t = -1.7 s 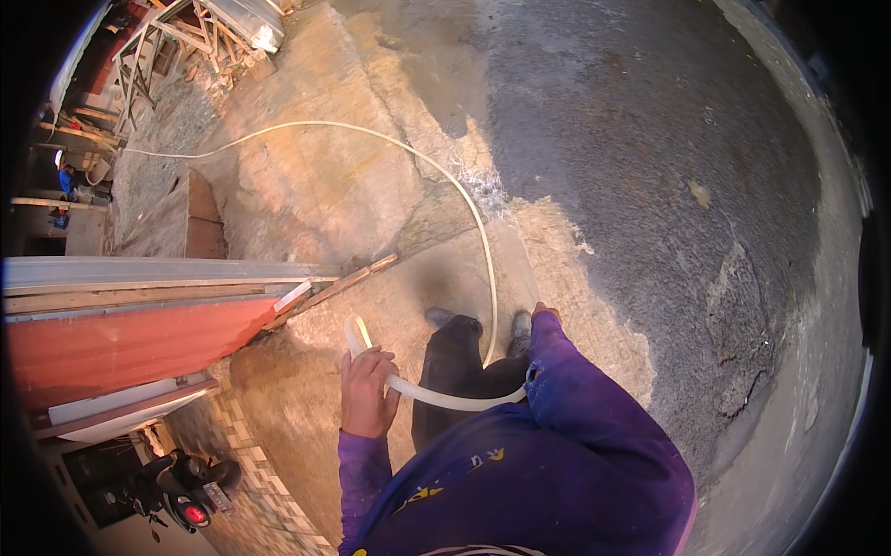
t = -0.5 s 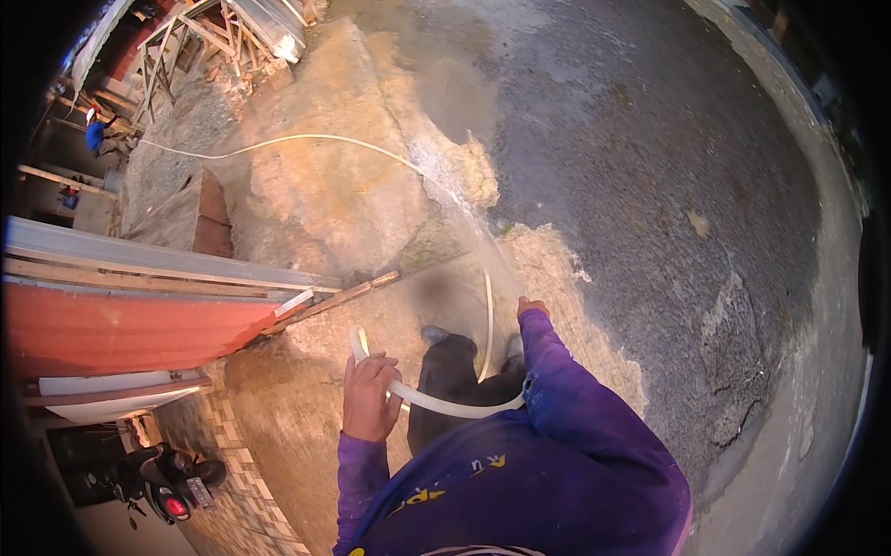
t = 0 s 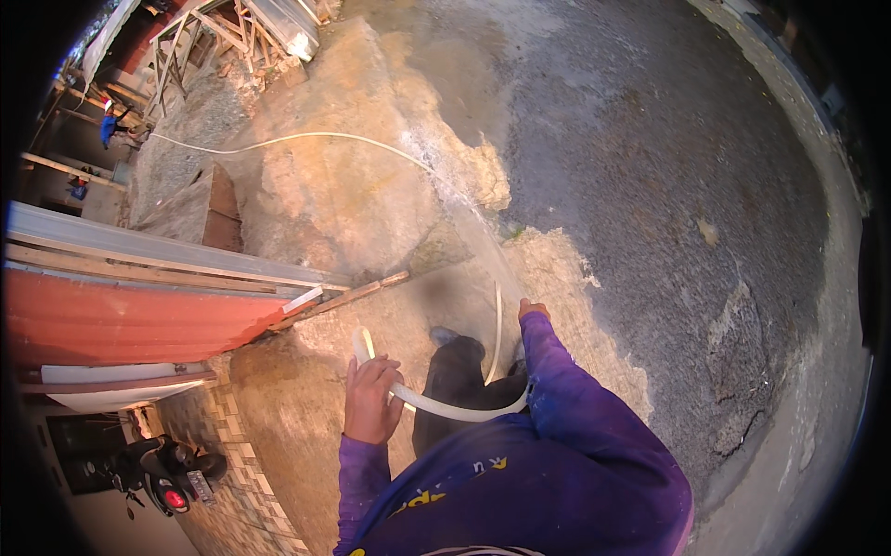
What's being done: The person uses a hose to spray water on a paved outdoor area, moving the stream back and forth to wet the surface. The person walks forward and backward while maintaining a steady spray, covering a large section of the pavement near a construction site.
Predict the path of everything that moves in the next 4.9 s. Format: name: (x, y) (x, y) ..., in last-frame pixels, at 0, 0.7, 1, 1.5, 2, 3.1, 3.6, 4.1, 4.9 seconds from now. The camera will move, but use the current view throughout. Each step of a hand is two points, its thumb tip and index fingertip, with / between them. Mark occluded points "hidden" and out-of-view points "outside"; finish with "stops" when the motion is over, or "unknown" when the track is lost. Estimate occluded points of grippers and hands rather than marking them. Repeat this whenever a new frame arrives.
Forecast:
long cream water hose: (459, 414) (457, 414) (473, 406) (487, 397) (475, 407) (497, 394) (474, 405) (468, 405) (463, 403)
left hand: (397, 394)/(400, 382) (393, 394)/(395, 383) (402, 389)/(401, 378) (417, 387)/(415, 368) (412, 390)/(411, 380) (423, 383)/(423, 369) (416, 387)/(417, 376) (412, 388)/(411, 379) (408, 387)/(407, 377)
right hand: (522, 297)/(530, 309) (515, 281)/(520, 294) (535, 294)/(544, 311) (550, 295)/(560, 314) (545, 298)/(551, 310) (545, 287)/(556, 299) (543, 291)/(547, 305) (536, 284)/(539, 294) (537, 293)/(545, 306)

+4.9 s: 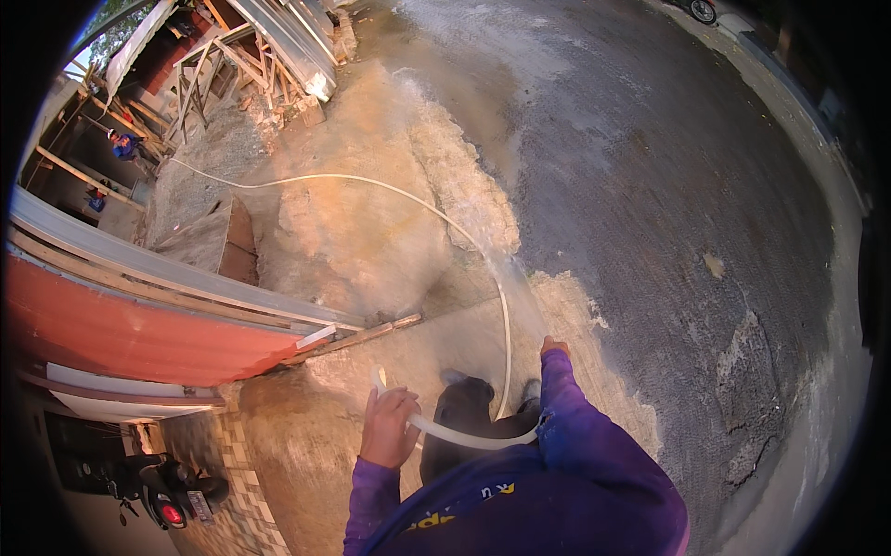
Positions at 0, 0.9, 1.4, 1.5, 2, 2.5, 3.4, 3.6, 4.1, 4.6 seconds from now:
long cream water hose: (471, 441) (479, 441) (477, 441) (478, 442) (478, 441) (480, 440) (485, 438) (488, 435) (507, 417) (533, 384)
right hand: (545, 335)/(552, 347) (561, 335)/(565, 346) (565, 342)/(572, 358) (565, 341)/(571, 356) (563, 335)/(568, 348) (562, 327)/(565, 337) (576, 332)/(580, 345) (573, 330)/(577, 340) (590, 320)/(598, 331) (620, 314)/(630, 325)

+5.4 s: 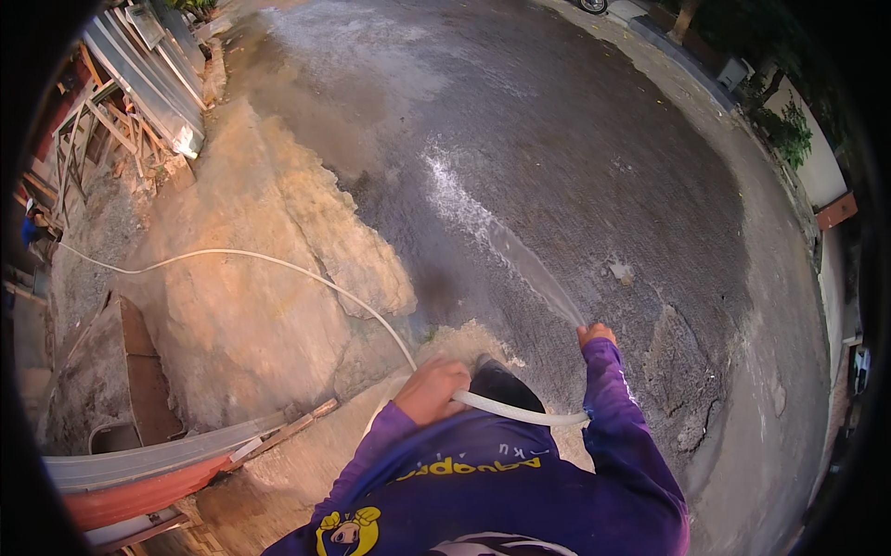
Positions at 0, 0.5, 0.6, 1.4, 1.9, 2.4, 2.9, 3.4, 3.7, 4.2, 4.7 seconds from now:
long cream water hose: (515, 413) (504, 346) (501, 336) (472, 293) (423, 261) (411, 269) (417, 248) (445, 225) (452, 216) (451, 219) (448, 224)
left hand: (464, 405)/(466, 389) (456, 338)/(454, 324) (458, 326)/(454, 311) (430, 257)/(425, 243) (371, 204)/(367, 190) (357, 202)/(351, 190) (372, 187)/(366, 176) (405, 163)/(399, 151) (411, 159)/(406, 147) (407, 163)/(403, 153) (402, 168)/(397, 157)
right hand: (581, 328)/(589, 330) (539, 268)/(551, 272) (532, 259)/(546, 263) (500, 233)/(513, 240) (455, 223)/(474, 230) (436, 232)/(453, 240) (436, 208)/(451, 215) (476, 192)/(492, 202) (477, 179)/(492, 190) (467, 182)/(484, 190) (459, 188)/(475, 193)

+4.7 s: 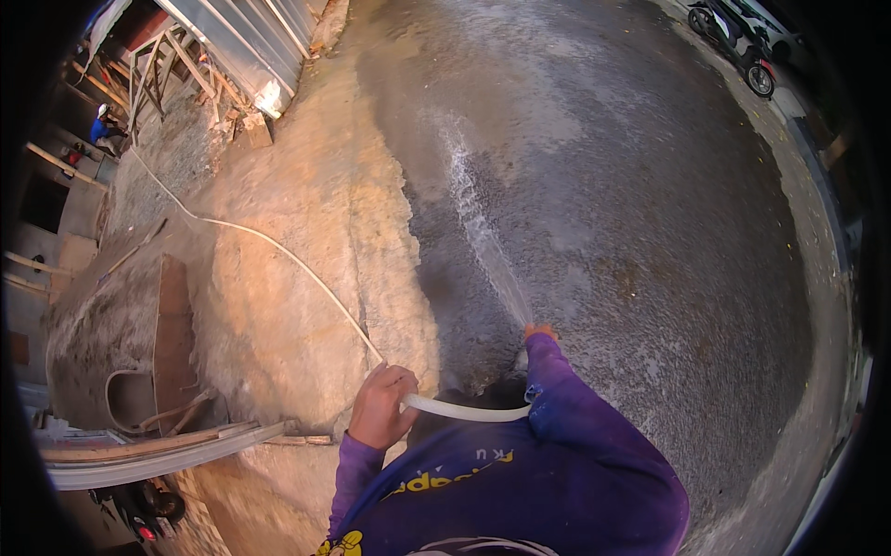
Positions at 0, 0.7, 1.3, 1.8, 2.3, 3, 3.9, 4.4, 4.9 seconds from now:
long cream water hose: (468, 413) (461, 419) (464, 417) (464, 417) (463, 416) (429, 407) (402, 357) (376, 330) (354, 308)
left hand: (415, 403)/(415, 389) (406, 410)/(404, 398) (409, 410)/(407, 398) (408, 411)/(407, 400) (405, 413)/(402, 399) (357, 403)/(352, 390) (328, 343)/(324, 329) (304, 306)/(302, 289) (287, 271)/(283, 261)
right hand: (523, 322)/(540, 329) (513, 317)/(528, 327) (520, 314)/(534, 324) (511, 317)/(527, 324) (511, 314)/(524, 322) (493, 299)/(507, 307) (479, 280)/(495, 288) (443, 255)/(460, 264) (429, 244)/(445, 255)

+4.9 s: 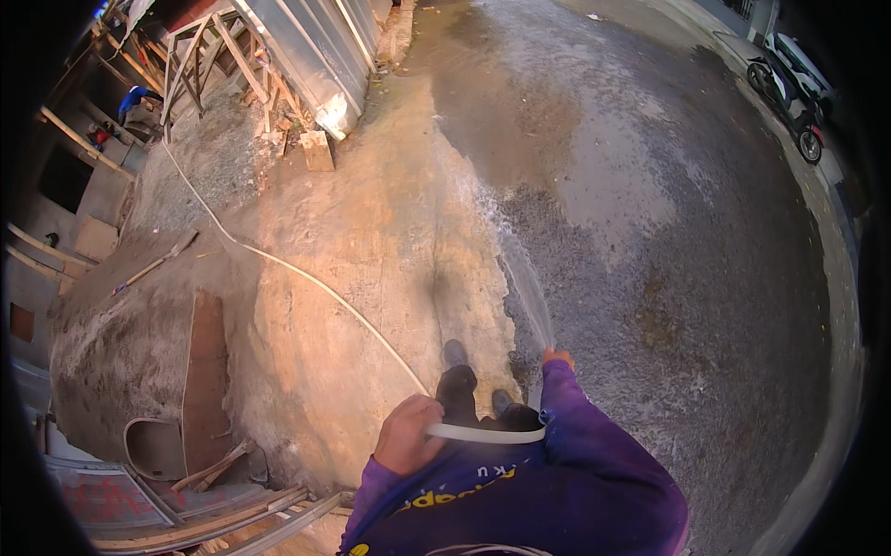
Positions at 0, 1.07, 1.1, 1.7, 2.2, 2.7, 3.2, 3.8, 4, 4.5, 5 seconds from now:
long cream water hose: (486, 435) (448, 366) (447, 365) (459, 377) (466, 394) (471, 415) (472, 433) stops
left hand: (443, 431)/(439, 419) (382, 322)/(382, 312) (382, 322)/(381, 312) (400, 334)/(396, 324) (414, 356)/(413, 343) (425, 382)/(423, 372) (426, 407)/(426, 398) (423, 417)/(421, 408) stops
right hand: (546, 345)/(557, 355) (528, 300)/(538, 311) (528, 300)/(539, 312) (544, 324)/(558, 338) (549, 345)/(559, 357) (548, 348)/(557, 360) (546, 350)/(552, 358) (542, 351)/(550, 360) (544, 351)/(554, 363) (547, 351)/(555, 361) (544, 344)/(551, 354)

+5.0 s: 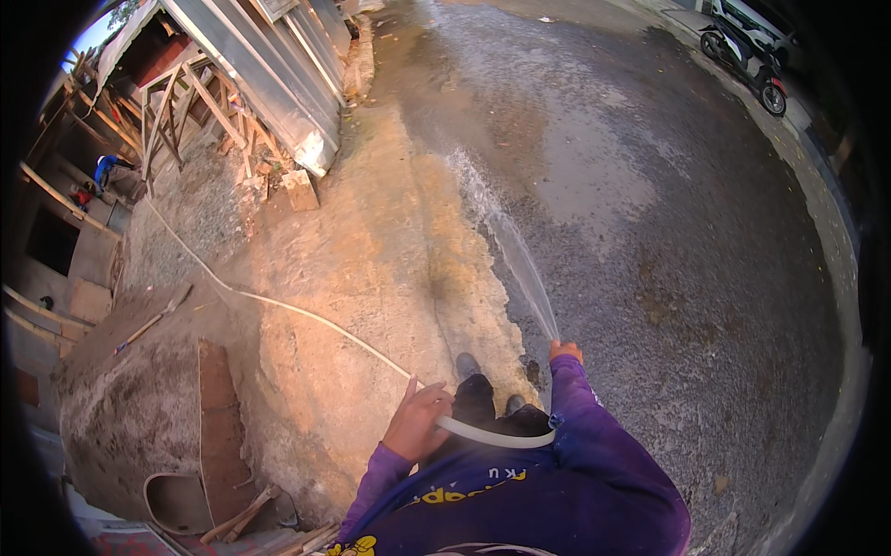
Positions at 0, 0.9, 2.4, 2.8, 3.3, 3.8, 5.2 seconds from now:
right hand: (553, 340)/(562, 349) (545, 333)/(552, 339) (539, 324)/(547, 330) (536, 312)/(541, 317) (542, 325)/(553, 334) (553, 338)/(561, 346) (546, 325)/(551, 331)

